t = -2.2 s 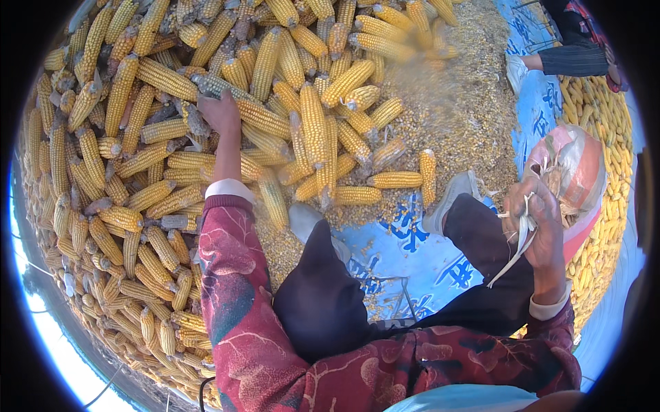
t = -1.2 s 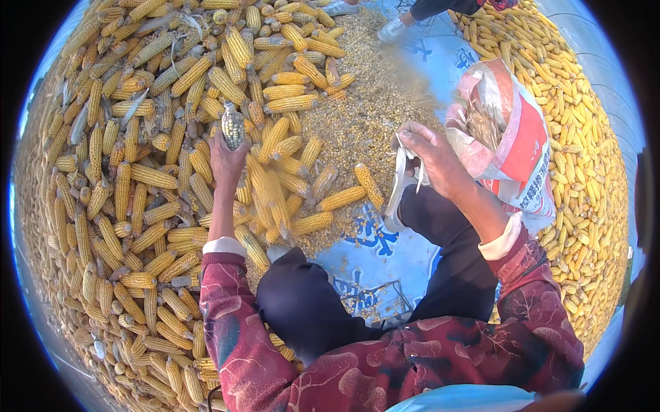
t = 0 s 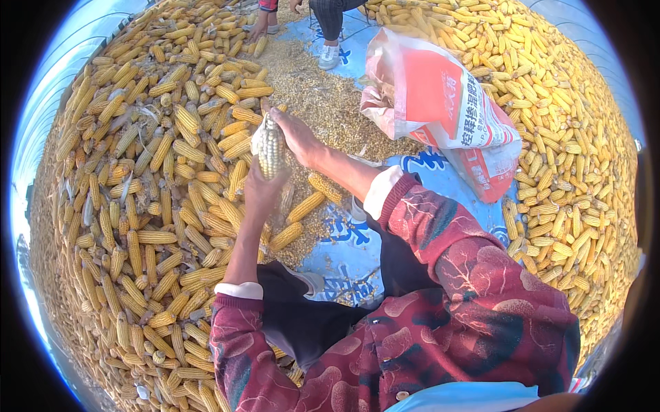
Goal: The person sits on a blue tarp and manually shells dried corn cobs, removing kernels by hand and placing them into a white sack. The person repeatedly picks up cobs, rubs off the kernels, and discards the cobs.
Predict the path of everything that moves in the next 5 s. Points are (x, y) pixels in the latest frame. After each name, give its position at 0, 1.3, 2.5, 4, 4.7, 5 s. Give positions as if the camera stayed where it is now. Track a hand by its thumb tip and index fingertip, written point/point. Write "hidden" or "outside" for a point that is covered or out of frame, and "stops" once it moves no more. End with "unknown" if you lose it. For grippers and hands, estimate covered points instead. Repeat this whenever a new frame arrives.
greenish moldy corn cob: (269, 149) (294, 169) (242, 187) hidden hidden hidden
pale corn husk strips: (258, 136) (267, 169) hidden hidden hidden hidden
bunch of yellow corn cobs: hidden hidden hidden (222, 212) (237, 213) (244, 210)
left hand: (289, 171)/(267, 159) (304, 191)/(277, 173) (247, 207)/(237, 204) (210, 289)/(209, 285) (228, 223)/(215, 233) (231, 215)/(223, 227)
right hand: (275, 107)/(265, 126) (284, 127)/(277, 137) (301, 111)/(297, 118) (287, 147)/(285, 141) (251, 191)/(255, 170) (243, 181)/(258, 172)

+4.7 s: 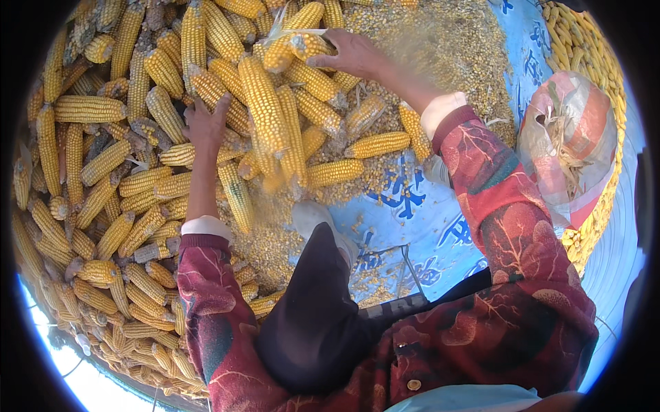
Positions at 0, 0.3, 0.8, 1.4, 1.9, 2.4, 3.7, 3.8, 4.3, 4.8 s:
bunch of yellow corn cobs: (260, 88) (282, 94) (285, 104) (452, 158) hidden hidden hidden hidden hidden hidden
bunch of yellow corn cobs: hidden hidden hidden hidden hidden (210, 56) (247, 72) (252, 73) (382, 111) hidden
left hand: (232, 95)/(197, 98) (252, 94)/(219, 97) (266, 108)/(241, 110) (452, 146)/(417, 104) (612, 281)/(622, 225) (163, 82)/(141, 84) (206, 78)/(223, 85) (210, 79)/(231, 82) (356, 93)/(364, 91) (617, 304)/(622, 269)
right hand: (310, 66)/(327, 31) (313, 45)/(331, 36) (302, 88)/(315, 69) (511, 167)/(470, 123) (559, 227)/(554, 215) (419, 36)/(406, 37) (272, 56)/(303, 45) (274, 58)/(304, 46) (437, 107)/(402, 78) (569, 241)/(567, 230)

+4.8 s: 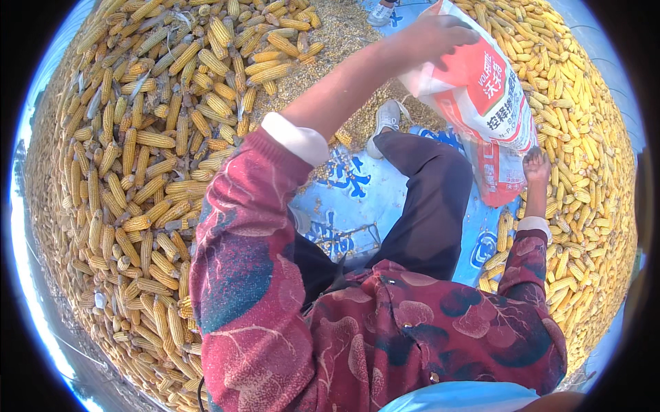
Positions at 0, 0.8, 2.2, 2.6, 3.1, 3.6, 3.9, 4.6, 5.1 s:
bunch of yellow corn cobs: hidden (227, 117) (240, 118) (246, 127) (365, 42) hidden hidden hidden hidden
left hand: (470, 36)/(466, 35) (204, 120)/(192, 133) (219, 108)/(228, 113) (228, 119)/(237, 126) (368, 21)/(366, 18) (264, 72)/(264, 69) (188, 192)/(182, 201) (207, 185)/(200, 198) (198, 185)/(209, 183)
right hand: (545, 146)/(535, 140) (265, 97)/(270, 101) (244, 91)/(253, 94) (255, 106)/(263, 112) (407, 54)/(398, 47) (510, 124)/(501, 118) (307, 51)/(303, 58) (227, 131)/(239, 125) (210, 150)/(224, 146)

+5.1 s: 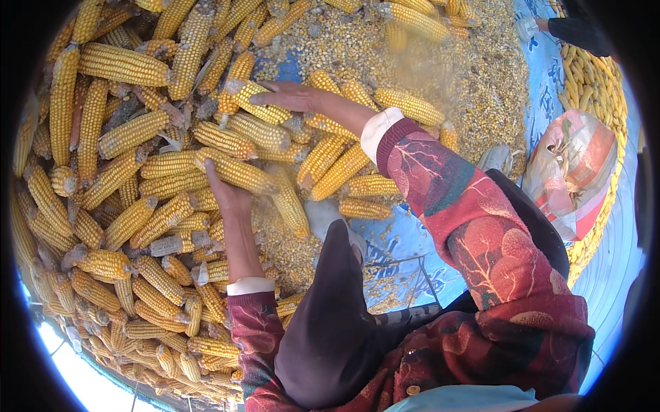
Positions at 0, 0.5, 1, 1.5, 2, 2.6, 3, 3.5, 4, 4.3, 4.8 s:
bunch of yellow corn cobs: (243, 138) (258, 159) (615, 245) hidden hidden hidden hidden hidden hidden hidden hidden
bunch of yellow corn cobs: hidden hidden hidden hidden hidden hidden hidden (365, 4) (357, 11) (356, 27) (372, 69)
left hand: (205, 160)/(221, 148) (223, 168)/(240, 153) unknown
right hand: (248, 103)/(263, 84) (283, 138)/(285, 113) (622, 242)/(618, 208) (592, 194)/(581, 174) outside (431, 13)/(430, 8) outside (411, 57)/(404, 51) (405, 9)/(412, 13) (396, 26)/(407, 23) (387, 73)/(392, 60)

